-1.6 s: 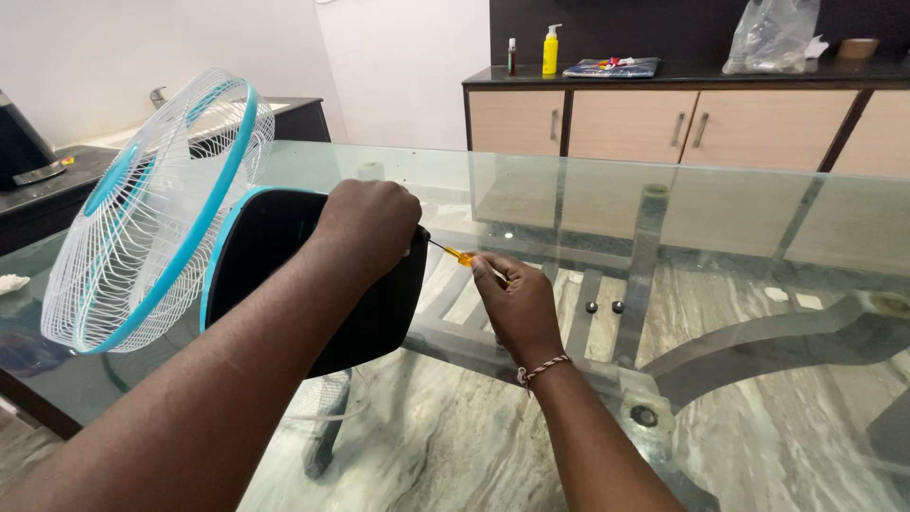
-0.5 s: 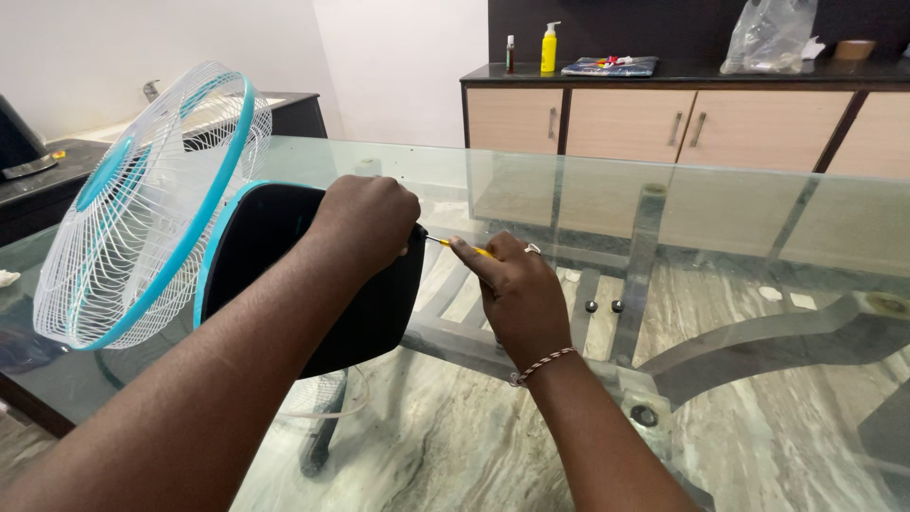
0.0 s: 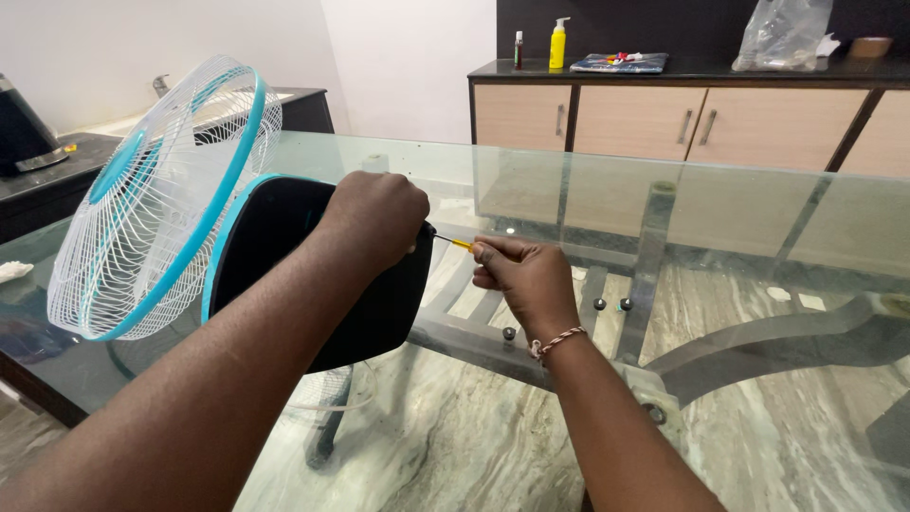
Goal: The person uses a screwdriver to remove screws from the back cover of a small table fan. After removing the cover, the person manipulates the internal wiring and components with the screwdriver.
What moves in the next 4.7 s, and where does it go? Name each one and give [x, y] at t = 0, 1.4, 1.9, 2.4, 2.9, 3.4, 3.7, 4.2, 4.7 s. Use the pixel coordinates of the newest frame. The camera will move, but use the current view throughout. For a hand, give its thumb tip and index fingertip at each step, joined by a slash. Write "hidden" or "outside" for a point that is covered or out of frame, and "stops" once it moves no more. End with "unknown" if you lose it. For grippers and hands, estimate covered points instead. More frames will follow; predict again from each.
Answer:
yellow screwdriver: [468, 245] [464, 251] [470, 253] [451, 257] [461, 260] [457, 267] [468, 270] [471, 275] [474, 280]
left hand: [404, 250]/[393, 231] [404, 250]/[391, 230] [402, 249]/[394, 231] [402, 248]/[389, 231] [403, 249]/[394, 231] [405, 248]/[392, 232] [414, 249]/[400, 234] [413, 238]/[405, 243] [421, 247]/[424, 217]
right hand: [474, 245]/[473, 239] [460, 260]/[463, 238] [468, 260]/[467, 244] [456, 245]/[448, 273] [453, 263]/[456, 252] [450, 275]/[453, 257] [457, 281]/[464, 269] [465, 282]/[471, 273] [465, 284]/[473, 278]

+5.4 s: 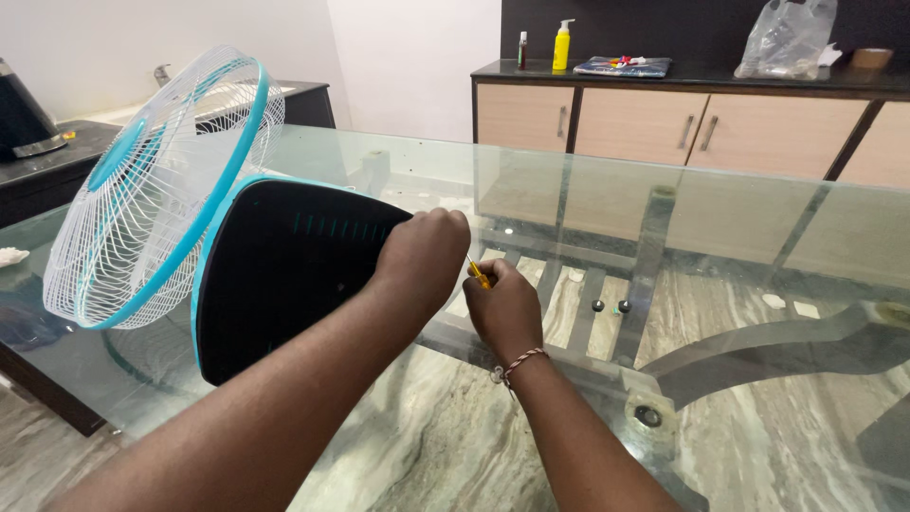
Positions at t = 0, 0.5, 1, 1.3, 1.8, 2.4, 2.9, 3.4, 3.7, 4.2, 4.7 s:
teal and white table fan: [195, 210] [195, 210] [195, 210] [195, 210] [195, 210] [195, 210] [198, 211] [175, 225] [125, 234] [116, 244] [116, 244]
black vented base cover: [316, 279] [316, 279] [316, 279] [316, 279] [316, 279] [316, 279] [331, 281] [331, 298] [368, 293] [615, 265] [634, 389]
yellow screwdriver: [478, 273] [514, 268] [533, 266] [583, 271] [597, 260] [540, 269] [467, 266] [474, 276] [529, 269] [797, 278] [666, 445]
black rubber foot with screw: hidden [494, 285] [514, 285] [565, 287] [556, 285] stops
left hand: [435, 252]/[438, 241] [495, 293]/[489, 282] [506, 302]/[504, 288] [501, 303]/[504, 291] [501, 306]/[506, 296] [470, 330]/[478, 317] [313, 368]/[316, 320] [302, 375]/[258, 315] [316, 370]/[281, 316] [471, 378]/[446, 319] [477, 373]/[459, 329]
right hand: [469, 278]/[475, 274] [497, 278]/[494, 281] [518, 281]/[527, 291] [565, 281]/[576, 279] [582, 265]/[589, 261] [536, 273]/[532, 247] [439, 279]/[443, 260] [448, 283]/[440, 273] [497, 261]/[492, 260] [728, 263]/[731, 247] [677, 447]/[644, 407]

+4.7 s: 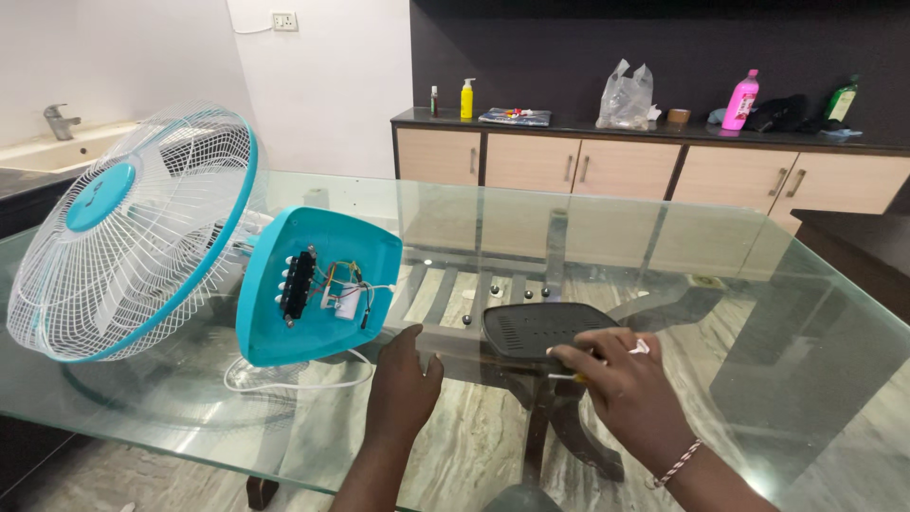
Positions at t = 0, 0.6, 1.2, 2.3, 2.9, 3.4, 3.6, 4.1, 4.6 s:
teal and white table fan: [206, 249] [206, 249] [206, 249] [182, 253] stops
black vented base cover: [552, 331] [534, 328] [531, 336] stops
yellow screwdriver: [577, 377] [555, 382] [434, 297] [337, 280] [350, 276] [333, 269] [353, 283] [334, 274] [326, 279]
left hand: [436, 358]/[418, 325] [431, 358]/[424, 336] [278, 233]/[243, 185] [302, 263]/[276, 231] [302, 266]/[277, 232] stops
right hand: [584, 378]/[560, 353] [564, 394]/[531, 363] [427, 318]/[432, 306] [339, 290]/[329, 268] [347, 279]/[328, 260] [338, 273]/[321, 262] [340, 271]/[328, 269] [323, 282]/[309, 259] [315, 286]/[312, 269]

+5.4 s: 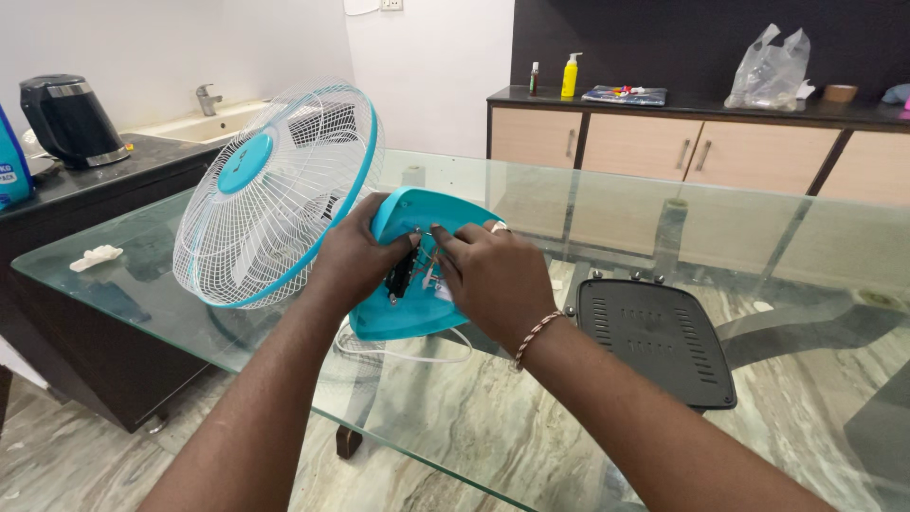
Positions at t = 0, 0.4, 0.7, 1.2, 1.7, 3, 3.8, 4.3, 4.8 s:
yellow screwdriver: [438, 253] [461, 275] [464, 266] [436, 260] [457, 272] [464, 268] [449, 222] [448, 216] [457, 216]
right hand: [459, 258]/[436, 228] [440, 256]/[426, 249] [451, 240]/[430, 247] [438, 250]/[436, 244] [441, 246]/[424, 256] [437, 247]/[426, 249] [421, 230]/[434, 236] [417, 230]/[429, 240] [419, 236]/[422, 228]

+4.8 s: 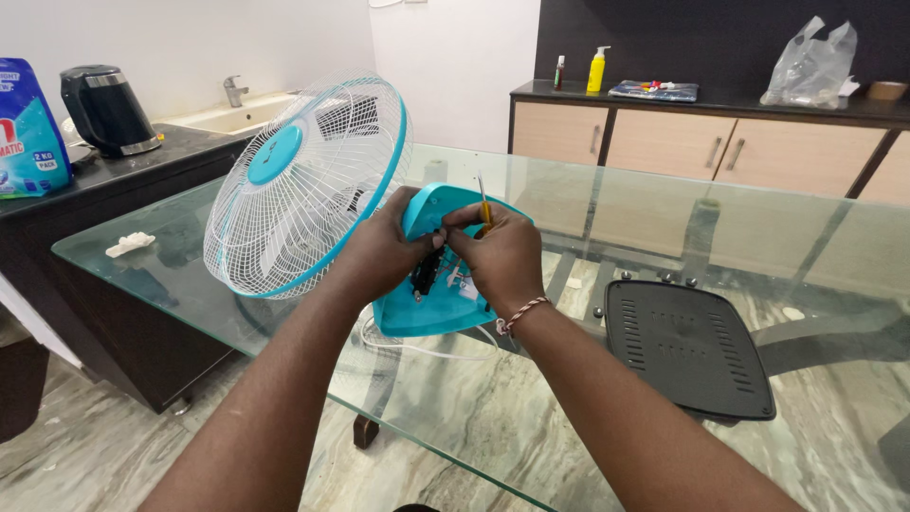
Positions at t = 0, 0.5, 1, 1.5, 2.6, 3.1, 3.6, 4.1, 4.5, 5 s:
yellow screwdriver: [485, 210] [495, 220] [487, 217] [485, 213] [563, 313] [632, 308] [633, 331] [607, 295] [451, 322] [441, 313]
left hand: [443, 240]/[424, 200] [448, 242]/[424, 201] [442, 241]/[424, 199] [443, 245]/[423, 200] [403, 277]/[378, 262] [421, 305]/[400, 295] [418, 306]/[405, 305] [405, 305]/[401, 288] [417, 302]/[413, 294] [416, 297]/[419, 310]
right hand: [445, 230]/[449, 222] [450, 232]/[455, 225] [444, 223]/[451, 240] [442, 231]/[448, 225] [553, 333]/[554, 328] [621, 327]/[625, 323] [624, 359]/[627, 355] [606, 302]/[590, 314] [459, 328]/[445, 310] [449, 318]/[436, 301]

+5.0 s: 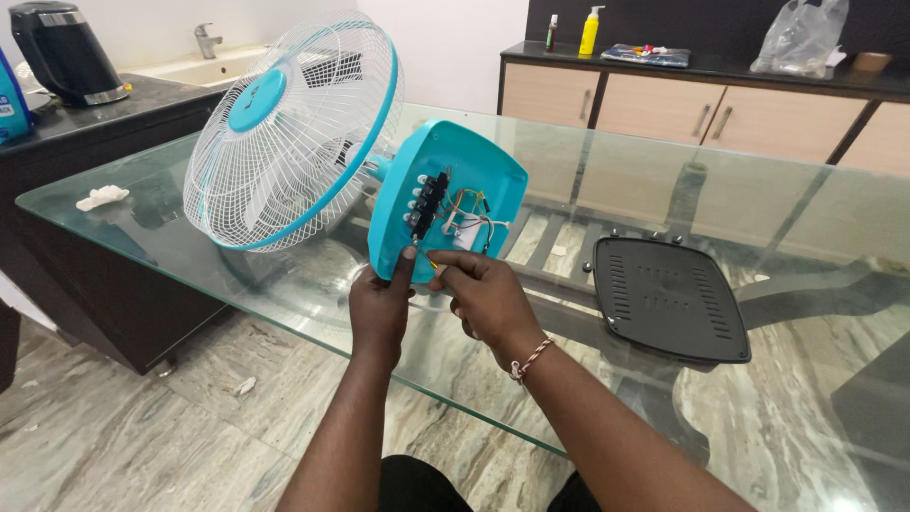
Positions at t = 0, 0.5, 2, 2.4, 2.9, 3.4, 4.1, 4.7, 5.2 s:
yellow screwdriver: [437, 267] [439, 268] [457, 279] [460, 278] [446, 273] [448, 274] [452, 276] [452, 280] [453, 284]
right hand: [445, 272]/[430, 256] [444, 268]/[431, 255] [455, 266]/[439, 256] [456, 262]/[442, 262] [445, 261]/[435, 260] [436, 279]/[428, 256] [445, 257]/[422, 265] [450, 279]/[427, 241] [431, 259]/[416, 255]

